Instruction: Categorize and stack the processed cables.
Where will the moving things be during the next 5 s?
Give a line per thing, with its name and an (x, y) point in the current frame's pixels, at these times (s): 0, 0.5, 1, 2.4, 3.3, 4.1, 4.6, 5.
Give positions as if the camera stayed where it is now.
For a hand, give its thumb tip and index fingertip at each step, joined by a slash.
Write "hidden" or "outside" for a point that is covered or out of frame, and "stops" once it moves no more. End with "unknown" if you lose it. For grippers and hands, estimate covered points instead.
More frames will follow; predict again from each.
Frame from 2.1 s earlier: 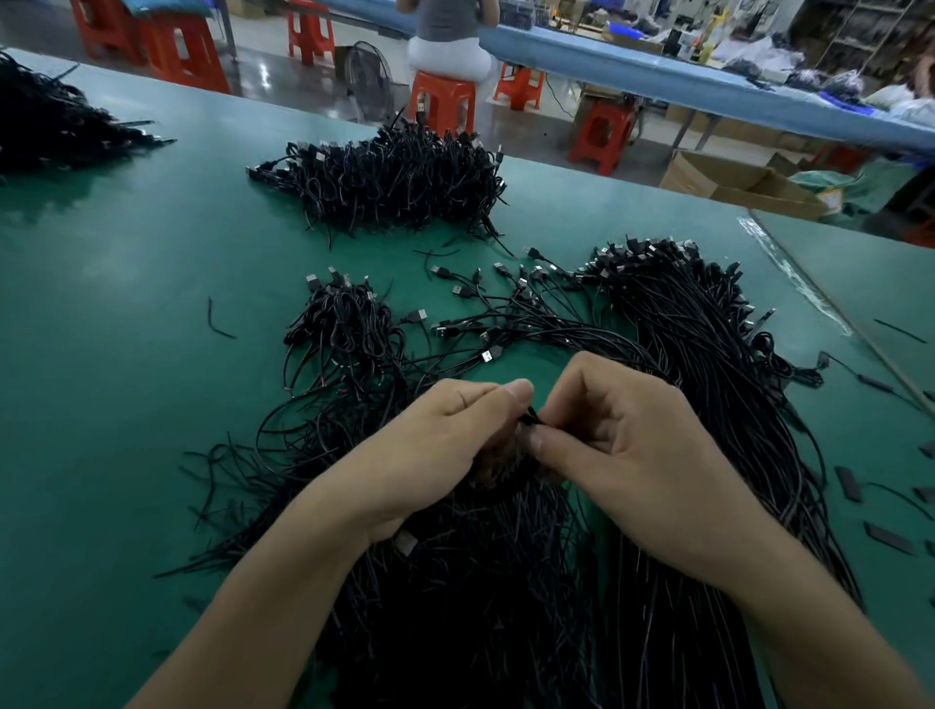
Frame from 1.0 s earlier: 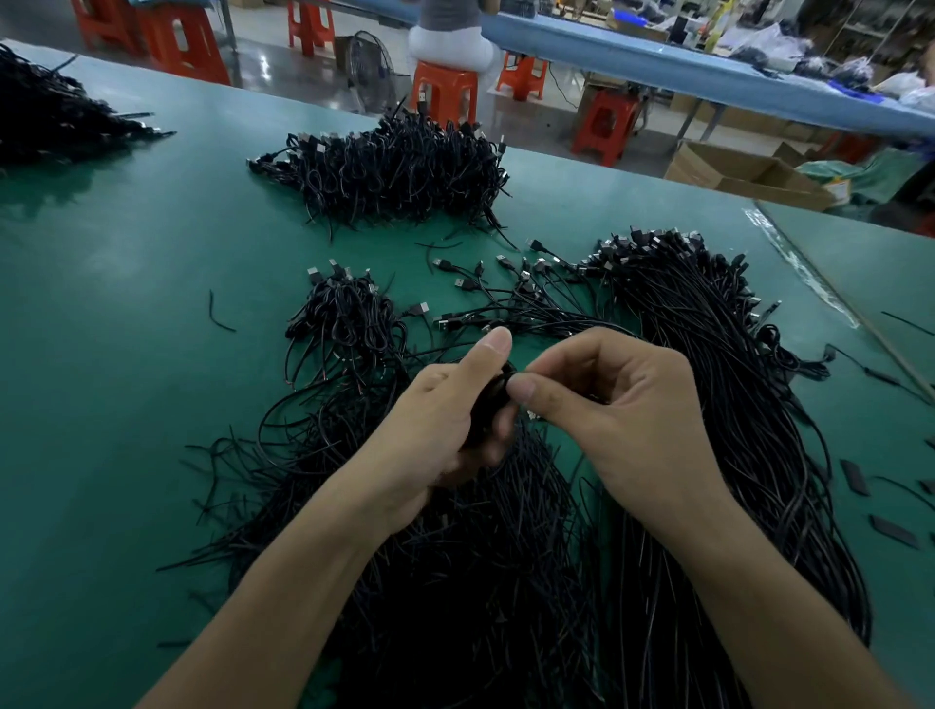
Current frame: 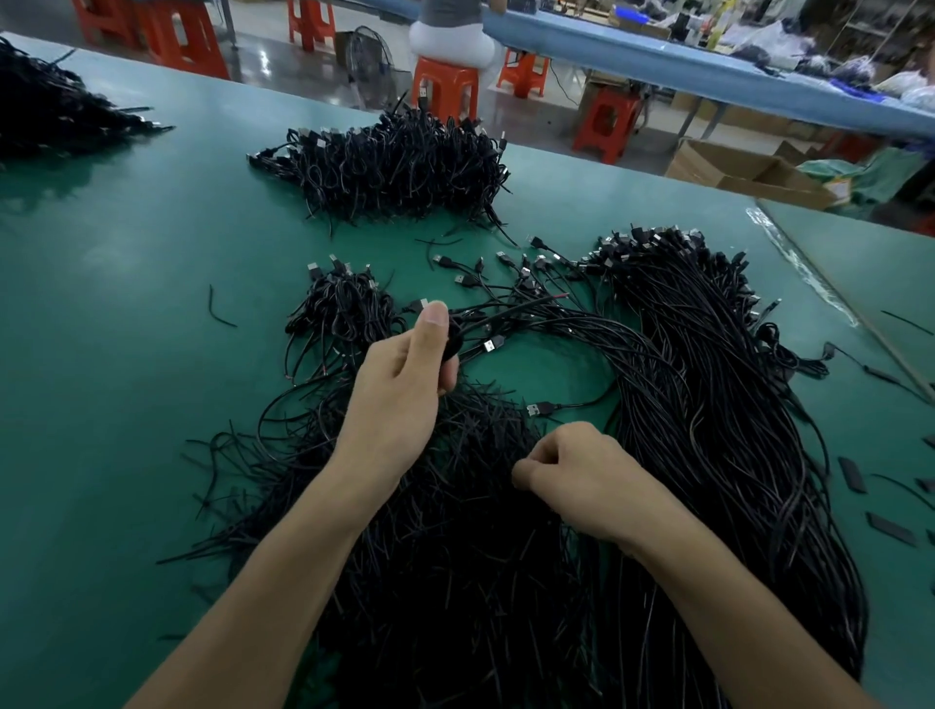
black USB cable: (449, 344) (454, 354) (453, 338) (440, 334) (520, 415) (490, 373) (486, 364) (445, 476)
black twist tie: hidden hidden (518, 379) hidden (580, 335) (443, 346) (480, 396) (485, 407)
left hand: (436, 296)/(453, 387) (436, 304)/(457, 400) (444, 292)/(470, 379) (416, 286)/(473, 363) (532, 362)/(545, 400) (466, 310)/(534, 345) (466, 314)/(520, 370) (508, 379)/(480, 433)
right hand: (513, 460)/(542, 486) (476, 474)/(507, 483) (503, 405)/(503, 412) (506, 419)/(509, 438) (594, 331)/(608, 321) (500, 392)/(485, 396) (493, 410)/(482, 404) (502, 415)/(496, 417)

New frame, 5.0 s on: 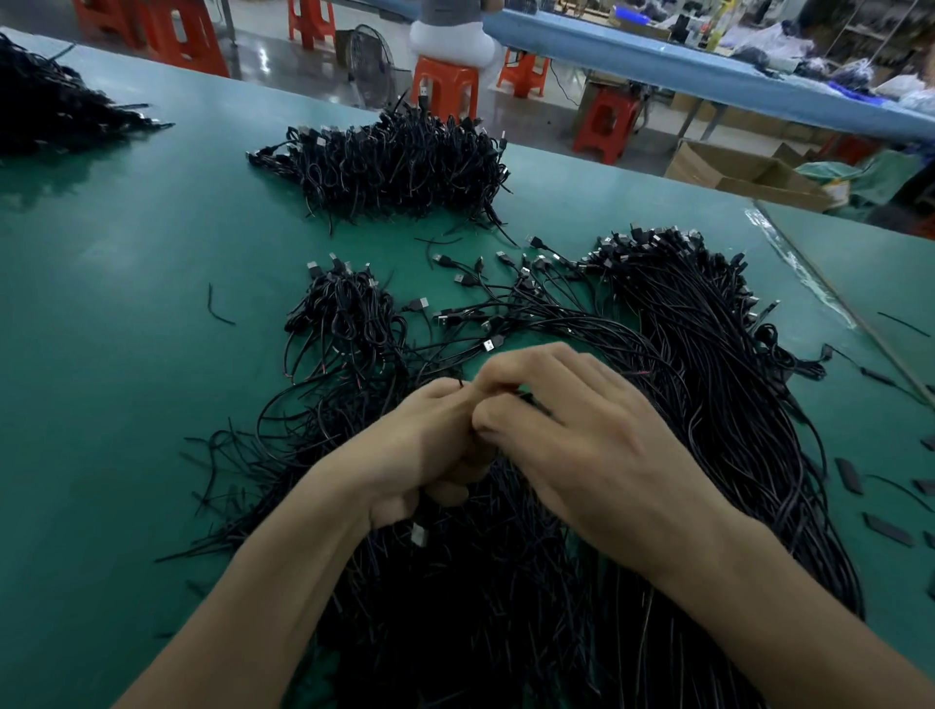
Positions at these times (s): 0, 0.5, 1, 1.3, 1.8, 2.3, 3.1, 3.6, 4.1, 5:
black USB cable: (446, 475) (499, 453) (446, 502) (500, 398) (536, 352) (543, 363) (527, 360) (559, 389) (523, 370) (365, 290)
black twist tie: (486, 407) (491, 421) (506, 390) (515, 373) (540, 369) (540, 375) (559, 382) (571, 386) hidden hidden
left hand: (509, 379)/(481, 433) (551, 516)/(548, 481) (534, 459)/(522, 456) (511, 382)/(527, 380) (522, 368)/(544, 302) (538, 393)/(528, 313) (542, 358)/(554, 349) (516, 411)/(575, 396) (546, 373)/(559, 365) (377, 308)/(356, 268)
right hand: (503, 415)/(497, 417) (498, 437)/(486, 405) (507, 411)/(506, 412) (525, 367)/(515, 371) (541, 366)/(530, 386) (540, 367)/(528, 387) (528, 388)/(508, 378) (576, 353)/(564, 372) (525, 391)/(505, 388) (653, 379)/(656, 360)

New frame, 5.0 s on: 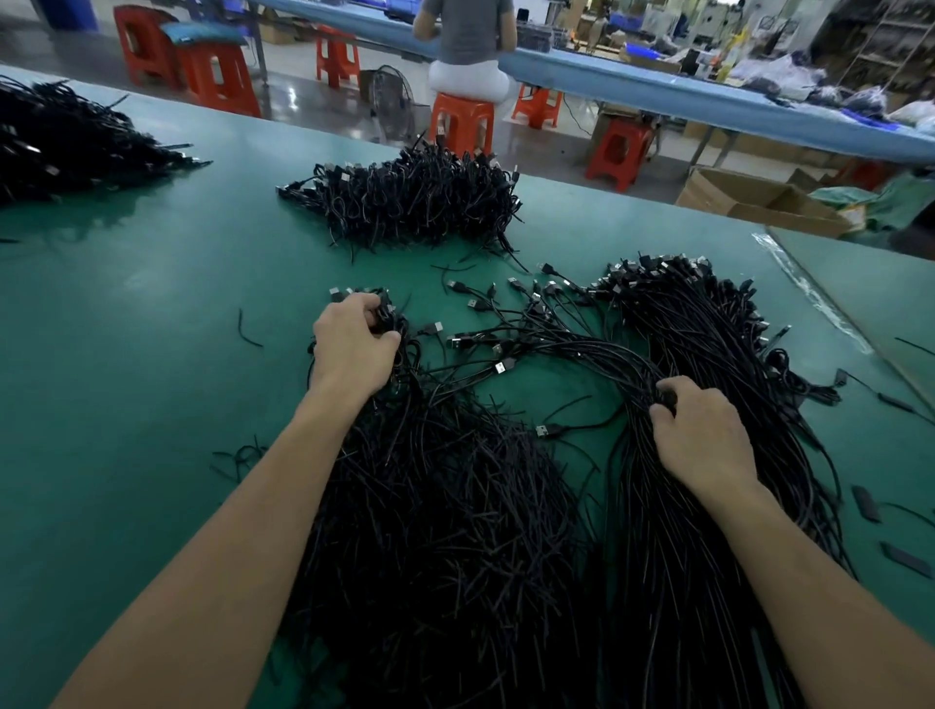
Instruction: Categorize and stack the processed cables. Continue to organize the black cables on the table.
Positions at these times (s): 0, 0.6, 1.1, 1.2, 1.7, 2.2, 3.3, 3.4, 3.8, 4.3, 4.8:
black USB cable: (665, 398) (519, 389) (493, 343) (497, 365) (457, 383) (493, 362) (499, 402) (483, 391) (426, 371) (486, 368) (440, 379)
left hand: (394, 331)/(375, 294) (537, 389)/(561, 375) (479, 330)/(437, 340) (499, 393)/(456, 395) (478, 322)/(516, 386) (508, 357)/(536, 381) (526, 358)/(485, 442) (508, 351)/(484, 417) (441, 303)/(480, 344) (513, 363)/(520, 422) (469, 325)/(478, 388)
right hand: (660, 401)/(663, 383) (526, 379)/(522, 401) (572, 376)/(561, 394) (562, 394)/(544, 405) (527, 385)/(514, 410) (496, 441)/(499, 466) (579, 320)/(576, 370) (581, 285)/(572, 334) (505, 366)/(504, 410) (501, 406)/(526, 444) (508, 368)/(505, 409)

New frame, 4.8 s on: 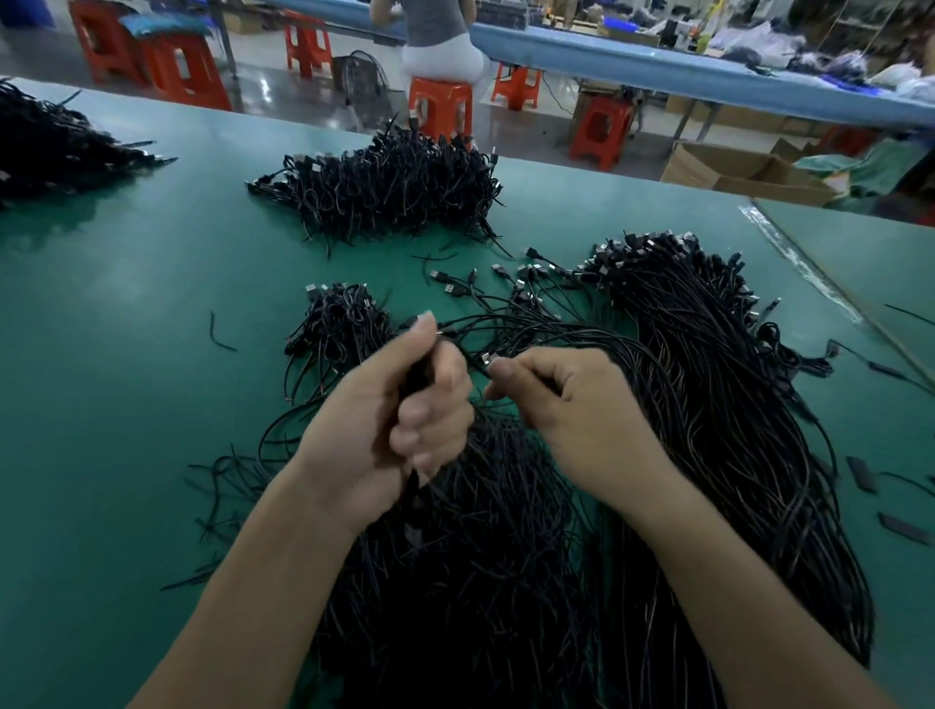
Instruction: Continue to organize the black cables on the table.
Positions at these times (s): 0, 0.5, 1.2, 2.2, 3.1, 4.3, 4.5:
black USB cable: (416, 377) (467, 424) (472, 447) (444, 381) (483, 410) (465, 426) (457, 455)
left hand: (444, 318)/(456, 386) (467, 351)/(505, 390) (502, 369)/(459, 454) (438, 327)/(409, 414) (480, 347)/(488, 388) (473, 372)/(474, 435) (478, 385)/(468, 444)
right hand: (491, 361)/(490, 404) (479, 441)/(484, 466) (492, 419)/(509, 421) (501, 487)/(528, 498) (483, 402)/(456, 388) (472, 428)/(459, 429) (481, 426)/(467, 423)

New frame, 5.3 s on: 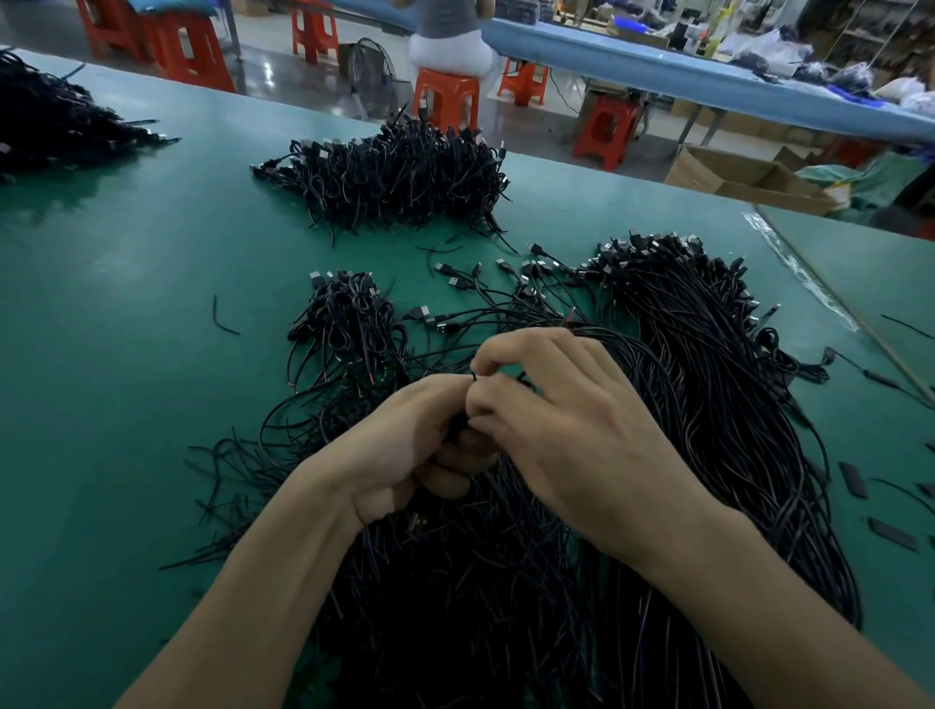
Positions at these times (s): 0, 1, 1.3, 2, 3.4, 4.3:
black USB cable: (459, 427) (482, 447) (444, 508) (520, 339) (501, 368) (528, 379)
black twist tie: (475, 380) hidden hidden (523, 361) (513, 372) hidden
left hand: (496, 400)/(476, 429) (525, 473)/(496, 491) (519, 447)/(515, 467) (514, 365)/(515, 346) (484, 329)/(535, 388) (550, 400)/(523, 398)
right hand: (484, 406)/(487, 411) (484, 449)/(484, 441) (499, 428)/(487, 421) (524, 363)/(547, 361) (504, 376)/(546, 385) (535, 366)/(582, 386)

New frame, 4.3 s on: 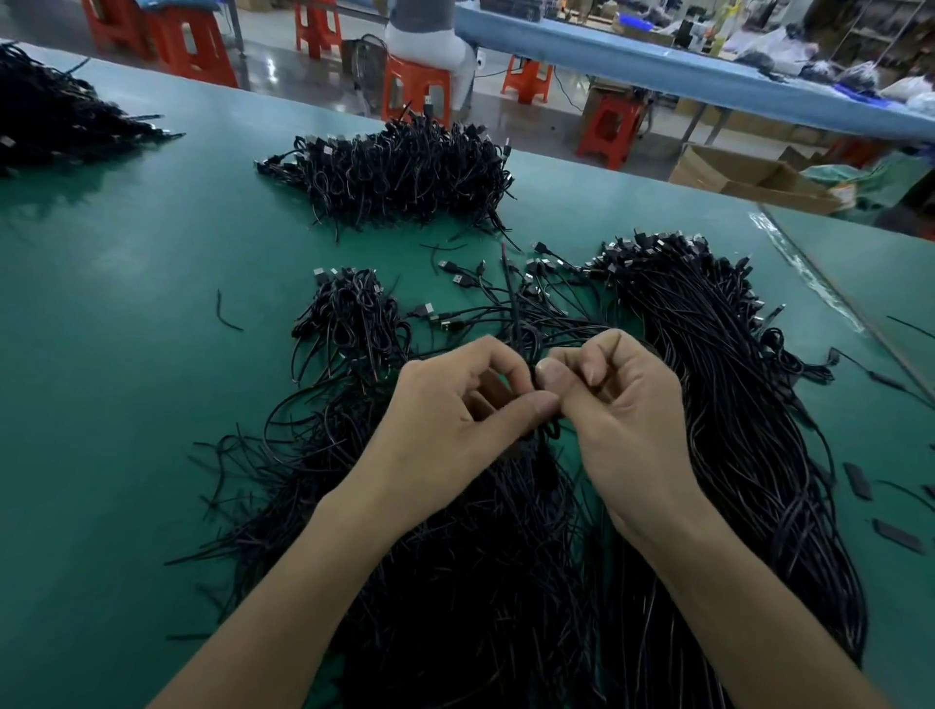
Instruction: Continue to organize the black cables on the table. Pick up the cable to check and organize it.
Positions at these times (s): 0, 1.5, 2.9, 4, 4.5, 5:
black USB cable: (535, 377) (501, 355) hidden hidden hidden hidden
black USB cable: hidden hidden (521, 312) (545, 417) (533, 388) (462, 342)
left hand: (557, 398)/(530, 396) (490, 367)/(510, 334) (483, 304)/(460, 348) (554, 348)/(522, 433) (535, 362)/(488, 420) (471, 304)/(478, 389)
right hand: (542, 364)/(590, 384) (535, 374)/(545, 364) (608, 308)/(593, 338) (544, 394)/(543, 427) (603, 397)/(609, 465) (527, 341)/(535, 402)

